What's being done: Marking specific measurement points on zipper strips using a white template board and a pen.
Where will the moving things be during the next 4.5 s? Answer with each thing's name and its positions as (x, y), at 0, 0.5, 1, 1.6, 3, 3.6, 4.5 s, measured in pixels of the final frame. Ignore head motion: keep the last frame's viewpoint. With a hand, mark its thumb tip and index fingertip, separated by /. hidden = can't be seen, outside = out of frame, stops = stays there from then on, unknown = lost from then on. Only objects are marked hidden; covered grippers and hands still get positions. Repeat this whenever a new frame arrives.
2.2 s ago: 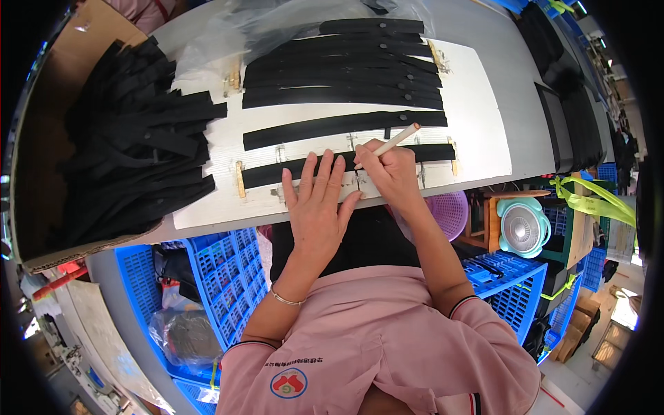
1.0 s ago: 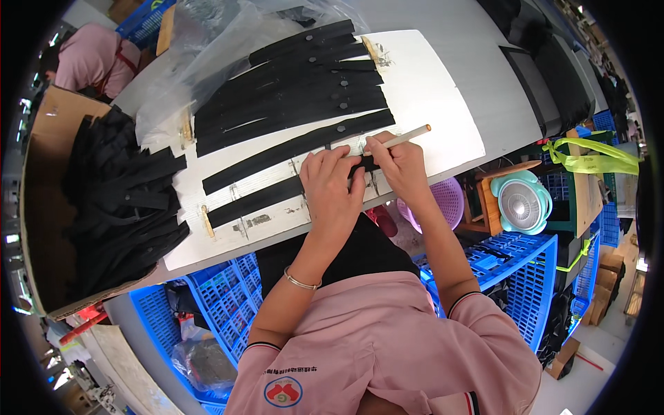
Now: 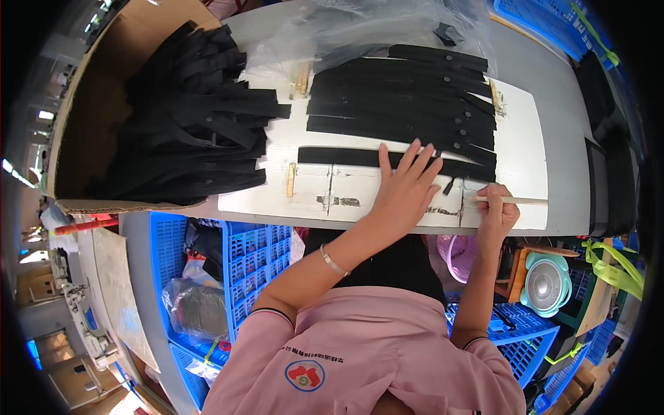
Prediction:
white marking pen: (510, 200) (510, 196) (490, 195) (468, 177) (478, 237) (486, 239) (378, 179)
black zipper strip: (403, 132) (410, 112) (410, 112) (410, 112) (410, 112) (410, 112) hidden
black zipper strip: (399, 161) (403, 146) (403, 146) (411, 127) stops
black zipper strip: hidden hidden (218, 122) (233, 123) (395, 180) (399, 188) (397, 188)
left hand: (434, 188)/(437, 163) (306, 134)/(292, 112) (267, 145)/(250, 124) (298, 142)/(306, 128) (380, 213)/(372, 175) unknown
right hand: (492, 186)/(479, 194) (491, 181)/(479, 187) (472, 175)/(471, 165) (458, 154)/(460, 131) (469, 219)/(481, 200) (482, 214)/(487, 198) (347, 175)/(345, 173)

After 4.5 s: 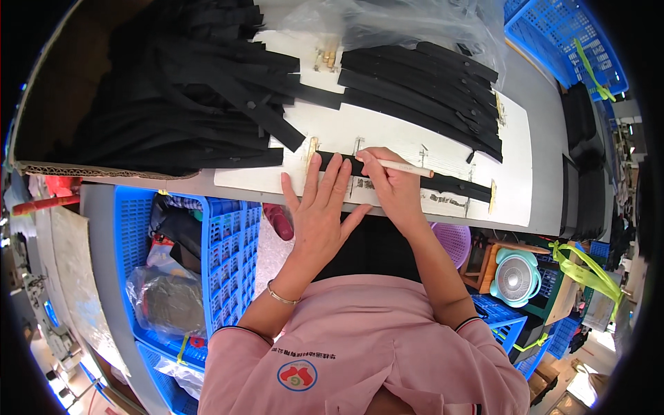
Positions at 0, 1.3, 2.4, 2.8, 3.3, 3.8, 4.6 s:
white marking pen: (396, 166) (453, 176) (482, 187) (507, 193) (490, 188) (489, 191) (493, 197)
left hand: (363, 207)/(344, 164) (360, 207)/(342, 164) (401, 197)/(406, 178) (396, 196)/(402, 179) (446, 197)/(452, 184) (451, 190)/(455, 183) (290, 162)/(314, 133)
right hand: (366, 158)/(360, 157) (431, 163)/(423, 171) (458, 179)/(445, 184) (488, 183)/(483, 181) (473, 182)/(466, 182) stops

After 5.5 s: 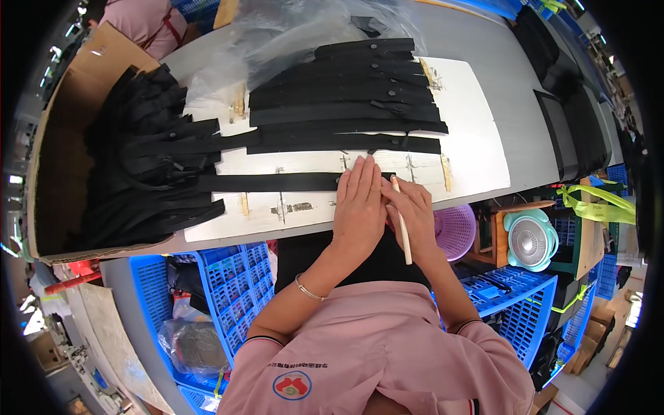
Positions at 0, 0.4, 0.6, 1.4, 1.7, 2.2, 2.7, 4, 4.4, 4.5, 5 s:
white marking pen: (402, 220) (443, 209) (445, 211) (343, 176) (328, 176) (324, 176) (348, 176) (389, 169) (379, 171) (392, 172) (446, 161)
black zipper strip: (296, 183) (341, 179) (344, 179) stops
left hand: (381, 198)/(376, 167) (342, 210)/(320, 177) (321, 216)/(290, 184) (311, 225)/(277, 193) unknown
right hand: (389, 206)/(387, 188) (431, 195)/(431, 175) (437, 192)/(437, 178) (308, 178)/(303, 178) (295, 181)/(296, 180) (293, 187)/(297, 190) (314, 180)/(315, 187) (356, 173)/(359, 179) (350, 178)/(355, 184) (361, 179)/(364, 186) (420, 159)/(416, 162)

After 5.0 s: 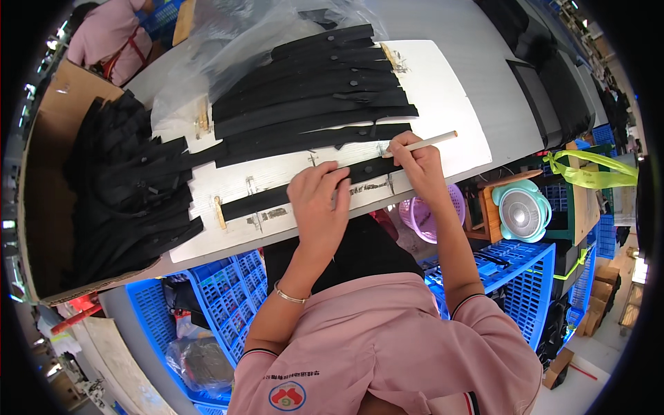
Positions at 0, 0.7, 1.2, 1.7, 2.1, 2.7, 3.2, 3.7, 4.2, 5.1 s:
white marking pen: (420, 144) (417, 148) (428, 155) (390, 154) (396, 153) (429, 198) (427, 194) (296, 177) (295, 178) (364, 159)
black zipper strip: (314, 184) (314, 184) (314, 184) (307, 161) (303, 151) (309, 148) stops
black zipper strip: hidden hidden hidden (144, 179) (262, 180) (316, 180) stops
left hand: (342, 183)/(342, 174) (373, 172)/(374, 164) (311, 176)/(317, 152) (199, 164)/(197, 155) (338, 189)/(329, 171) (326, 214)/(299, 181) (284, 224)/(247, 200) stops
right hand: (392, 146)/(389, 151) (391, 151)/(391, 159) (396, 152)/(392, 158) (360, 156)/(373, 137) (374, 142)/(381, 131) (413, 181)/(416, 167) (413, 169)/(408, 156) (267, 184)/(267, 189) (266, 187)/(267, 188) (336, 159)/(334, 168)

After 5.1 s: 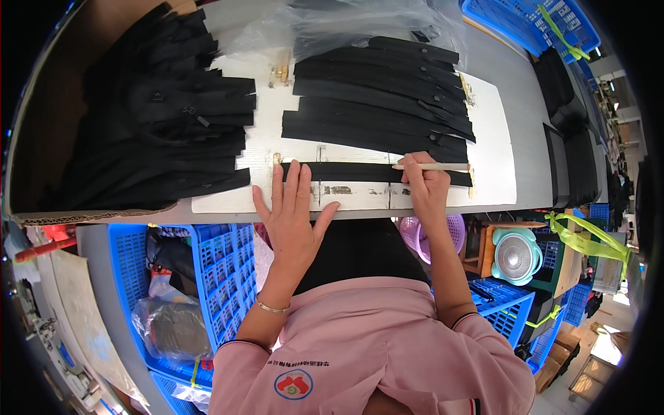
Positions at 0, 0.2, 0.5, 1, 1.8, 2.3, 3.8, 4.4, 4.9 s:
white marking pen: (431, 167) (430, 166) (426, 167) (423, 169) (472, 175) (465, 177) (477, 182) (475, 175) (474, 175)
large pile of black zipper strips: (161, 112) (161, 112) (161, 112) (161, 112) (161, 112) (161, 112) (161, 112) (144, 112) (164, 117)
left hand: (332, 205)/(303, 170) (340, 207)/(309, 168) (387, 218)/(373, 178) (384, 216)/(372, 179) (406, 199)/(404, 179) (427, 182)/(429, 174) (248, 188)/(267, 145) (214, 141)/(218, 115) (260, 166)/(260, 130)
right hand: (407, 158)/(399, 166) (406, 158)/(398, 164) (401, 160)/(393, 166) (398, 167)/(393, 174) (454, 165)/(445, 172) (450, 166)/(443, 169) (458, 172)/(450, 177) (458, 164)/(449, 170) (456, 164)/(448, 170)

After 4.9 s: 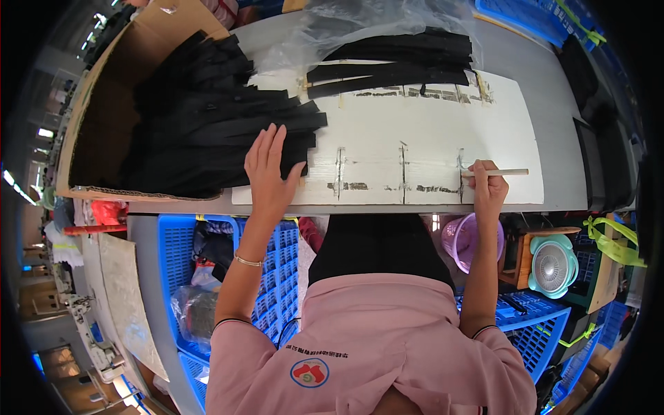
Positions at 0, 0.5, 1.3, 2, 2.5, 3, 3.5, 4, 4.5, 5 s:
white marking pen: (496, 172) (494, 173) (438, 210) (480, 209) (482, 207) (483, 212) (487, 209) (390, 160) (379, 160) (378, 165)
black zipper strip: hidden (219, 179) (343, 181) (401, 179) (401, 174) stops
left hand: (292, 166)/(289, 135) (292, 173)/(286, 165) (413, 186)/(417, 168) (348, 206)/(334, 176) (348, 200)/(331, 170) (369, 204)/(349, 171) (346, 199)/(329, 170) (352, 199)/(334, 169) stops
right hand: (477, 162)/(470, 168) (476, 162)/(469, 168) (427, 191)/(432, 171) (478, 194)/(486, 178) (481, 192)/(487, 177) (478, 195)/(485, 180) (481, 194)/(487, 177) (359, 155)/(350, 156) (351, 160)/(350, 161) (350, 167)/(347, 173)

